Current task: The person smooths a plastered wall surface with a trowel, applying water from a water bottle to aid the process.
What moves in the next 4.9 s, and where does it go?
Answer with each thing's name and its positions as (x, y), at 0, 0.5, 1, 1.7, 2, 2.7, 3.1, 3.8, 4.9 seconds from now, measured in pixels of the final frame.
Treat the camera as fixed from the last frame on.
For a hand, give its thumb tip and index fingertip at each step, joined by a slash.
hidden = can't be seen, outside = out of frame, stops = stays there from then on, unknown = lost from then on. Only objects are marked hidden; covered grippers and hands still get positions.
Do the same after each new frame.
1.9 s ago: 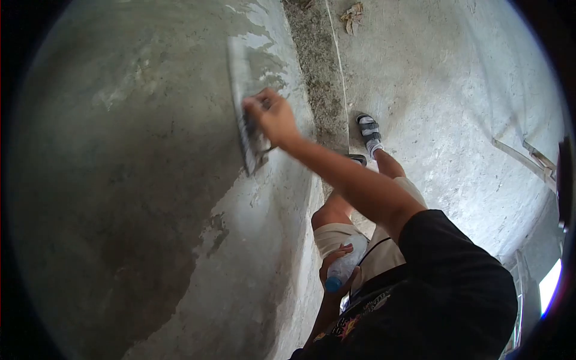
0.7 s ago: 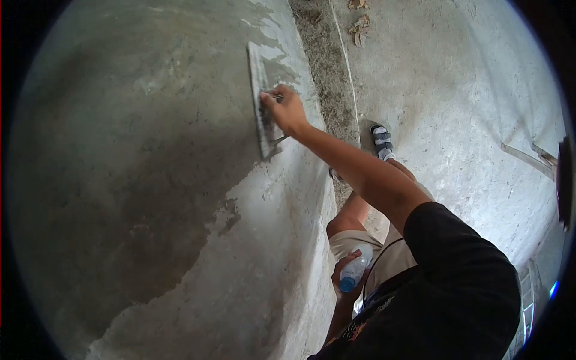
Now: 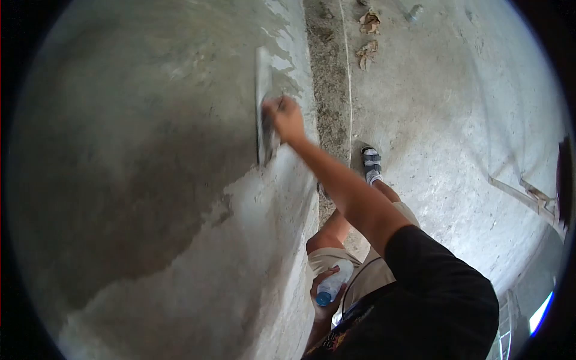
metal plastering trowel: (266, 108) (416, 156) (498, 206) (525, 166) (515, 159) (491, 144) (506, 151) (498, 98) hidden
clear plastic water bottle with blue cap: (334, 283) (349, 305) (367, 329) (450, 312) (481, 296) (472, 277) (430, 274) (524, 63) hidden
left hand: (345, 284)/(332, 273) (361, 304)/(347, 297) (375, 326)/(364, 324) (461, 312)/(450, 305) (490, 297)/(482, 287) (482, 281)/(473, 268) (447, 275)/(430, 261) unknown
right hand: (261, 113)/(269, 116) (414, 160)/(417, 153) (496, 208)/(499, 202) (526, 173)/(528, 162) (513, 199)/(512, 192) (496, 154)/(494, 139) (509, 156)/(507, 145) (500, 98)/(499, 99) (475, 5)/(474, 8)

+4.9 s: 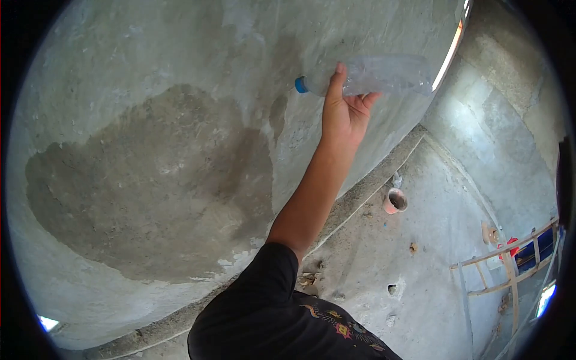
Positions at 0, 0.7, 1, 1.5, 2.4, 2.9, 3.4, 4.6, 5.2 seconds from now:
metal plastering trowel: hidden hidden hidden (346, 336) (356, 212) (240, 118) (258, 116) (286, 132) (274, 104)
clear plastic water bottle with blue cap: (367, 76) (336, 65) (344, 68) (342, 203) (249, 290) (189, 320) (180, 305) (208, 284) (202, 284)
left hand: (338, 66)/(352, 63) (298, 58)/(311, 52) (309, 61)/(322, 52) (344, 205)/(347, 187) (263, 298)/(256, 286) (202, 325)/(195, 316) (191, 311)/(185, 301) (221, 290)/(216, 279) (214, 292)/(209, 279)
right hand: (363, 323)/(360, 324) (365, 303)/(363, 306) (358, 306)/(356, 310) (343, 334)/(341, 340) (355, 227)/(359, 233) (243, 145)/(261, 151) (261, 130)/(277, 142) (262, 141)/(284, 142) (272, 100)/(294, 106)

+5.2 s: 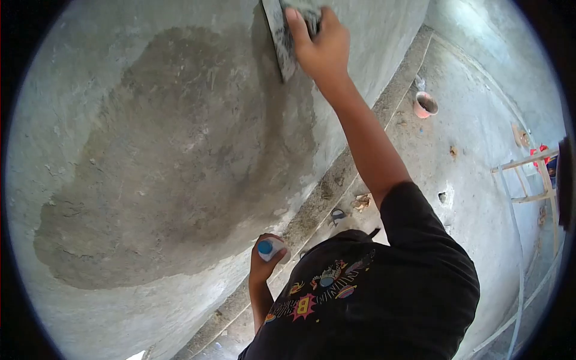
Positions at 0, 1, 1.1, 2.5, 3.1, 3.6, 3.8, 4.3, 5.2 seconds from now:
metal plastering trowel: (290, 22) (296, 85) (323, 86) (313, 19) (260, 54) outside outside (257, 13) (305, 11)
clear plastic water bottle with blue cap: (271, 249) (275, 244) (277, 245) (274, 256) (285, 241) (281, 244) (277, 242) (272, 237) (280, 228)
left hand: (285, 252)/(276, 241) (290, 248)/(282, 236) (292, 250)/(285, 237) (289, 260)/(281, 250) (299, 246)/(291, 234) (296, 247)/(287, 236) (292, 245)/(283, 235) (285, 240)/(276, 230) (294, 232)/(286, 221)
right hand: (288, 16)/(314, 19) (305, 96)/(317, 100) (316, 97)/(324, 104) (310, 36)/(325, 47) (282, 73)/(303, 71) outside/(310, 3) (256, 28)/(285, 32) (280, 31)/(296, 34) (307, 20)/(314, 34)

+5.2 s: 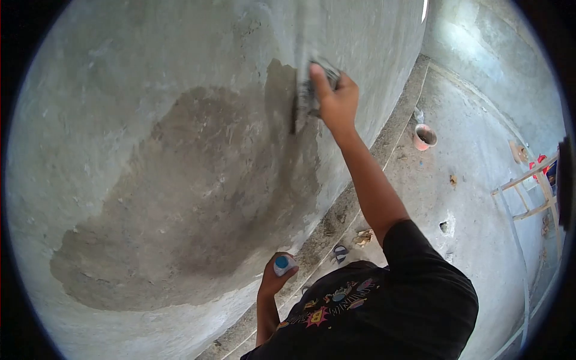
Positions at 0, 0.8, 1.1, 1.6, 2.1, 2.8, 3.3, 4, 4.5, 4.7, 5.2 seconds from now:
metal plastering trowel: (310, 65) (329, 74) (258, 91) (323, 72) (303, 141) (325, 64) (331, 83) (291, 110) (316, 76) (286, 65) (275, 110)
clear plastic water bottle with blue cap: (284, 265) (290, 264) (295, 264) (291, 274) (296, 273) (292, 280) (298, 270) (300, 269) (324, 249) (334, 240) (332, 238)
left hand: (298, 269)/(290, 258) (303, 269)/(296, 258) (306, 270)/(300, 258) (306, 278)/(298, 266) (309, 278)/(303, 266) (307, 283)/(299, 272) (313, 275)/(306, 263) (314, 272)/(306, 261) (337, 251)/(331, 240) (346, 243)/(340, 229) (345, 241)/(339, 230)
right hand: (311, 76)/(317, 86) (321, 89)/(332, 101) (283, 102)/(300, 96) (317, 73)/(326, 89) (304, 158)/(314, 164) (324, 49)/(339, 66) (327, 90)/(333, 101) (300, 126)/(310, 128) (311, 75)/(313, 80) (297, 74)/(311, 80) (299, 121)/(304, 115)

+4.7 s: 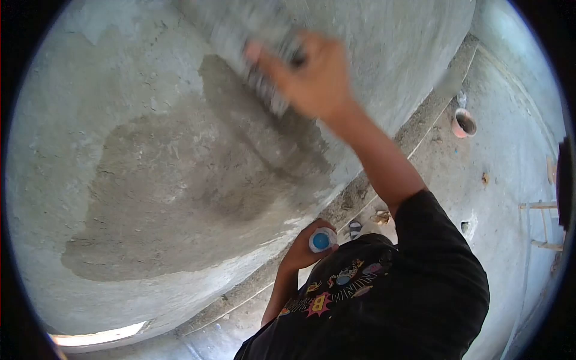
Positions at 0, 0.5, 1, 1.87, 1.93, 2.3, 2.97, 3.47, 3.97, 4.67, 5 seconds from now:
metal plastering trowel: (252, 45) (254, 96) (308, 49) (290, 81) (309, 84) (229, 99) (427, 236) (403, 226) (369, 158) (423, 235) (422, 233)
clear plastic water bottle with blue cap: (323, 240) (323, 236) (321, 234) (320, 226) (322, 226) (328, 228) (317, 249) (338, 241) (323, 247) (361, 208) (385, 146)
left hand: (336, 246)/(332, 230) (336, 243)/(332, 229) (334, 241)/(330, 226) (333, 234)/(328, 219) (333, 234)/(329, 219) (341, 238)/(337, 222) (331, 255)/(325, 242) (351, 249)/(347, 230) (336, 252)/(330, 238) (364, 197)/(359, 191) (345, 130)/(373, 127)
right hand: (263, 57)/(294, 60) (283, 110)/(296, 99) (301, 59)/(312, 60) (298, 113)/(310, 120) (310, 107)/(319, 111) (264, 109)/(290, 103) (419, 243)/(425, 243) (399, 232)/(403, 231) (374, 170)/(375, 175) (419, 240)/(420, 239) (418, 239)/(420, 239)

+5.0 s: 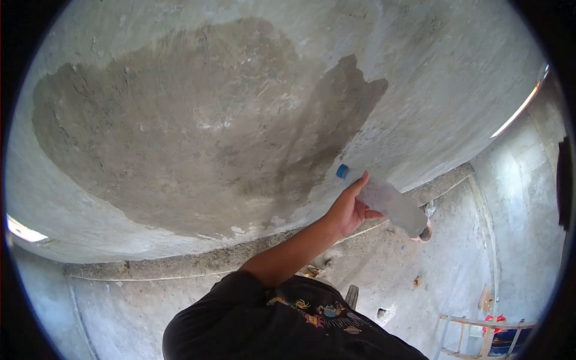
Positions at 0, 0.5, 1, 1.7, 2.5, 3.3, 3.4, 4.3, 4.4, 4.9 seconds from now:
metal plastering trowel: (351, 297) (346, 304) (349, 303) (294, 166) (345, 118) (364, 161) (339, 142) (292, 180) (326, 174) (322, 145)
clear plastic water bottle with blue cap: (384, 202) (396, 183) (348, 231) (257, 254) (253, 243) (259, 243) (261, 244) (256, 258) stops
left hand: (364, 174)/(382, 184) (369, 152)/(387, 159) (344, 212)/(349, 208) (262, 259)/(258, 245) (258, 246)/(254, 232) (266, 247)/(263, 233) (268, 248)/(265, 235) (261, 261)/(258, 247) stops
right hand: (345, 300)/(347, 302) (345, 311)/(347, 314) (342, 305)/(346, 310) (309, 170)/(319, 178) (344, 140)/(350, 150) (349, 161)/(351, 171) (334, 159)/(341, 168) (297, 188)/(304, 192) (319, 177)/(319, 184) (321, 164)/(321, 173)

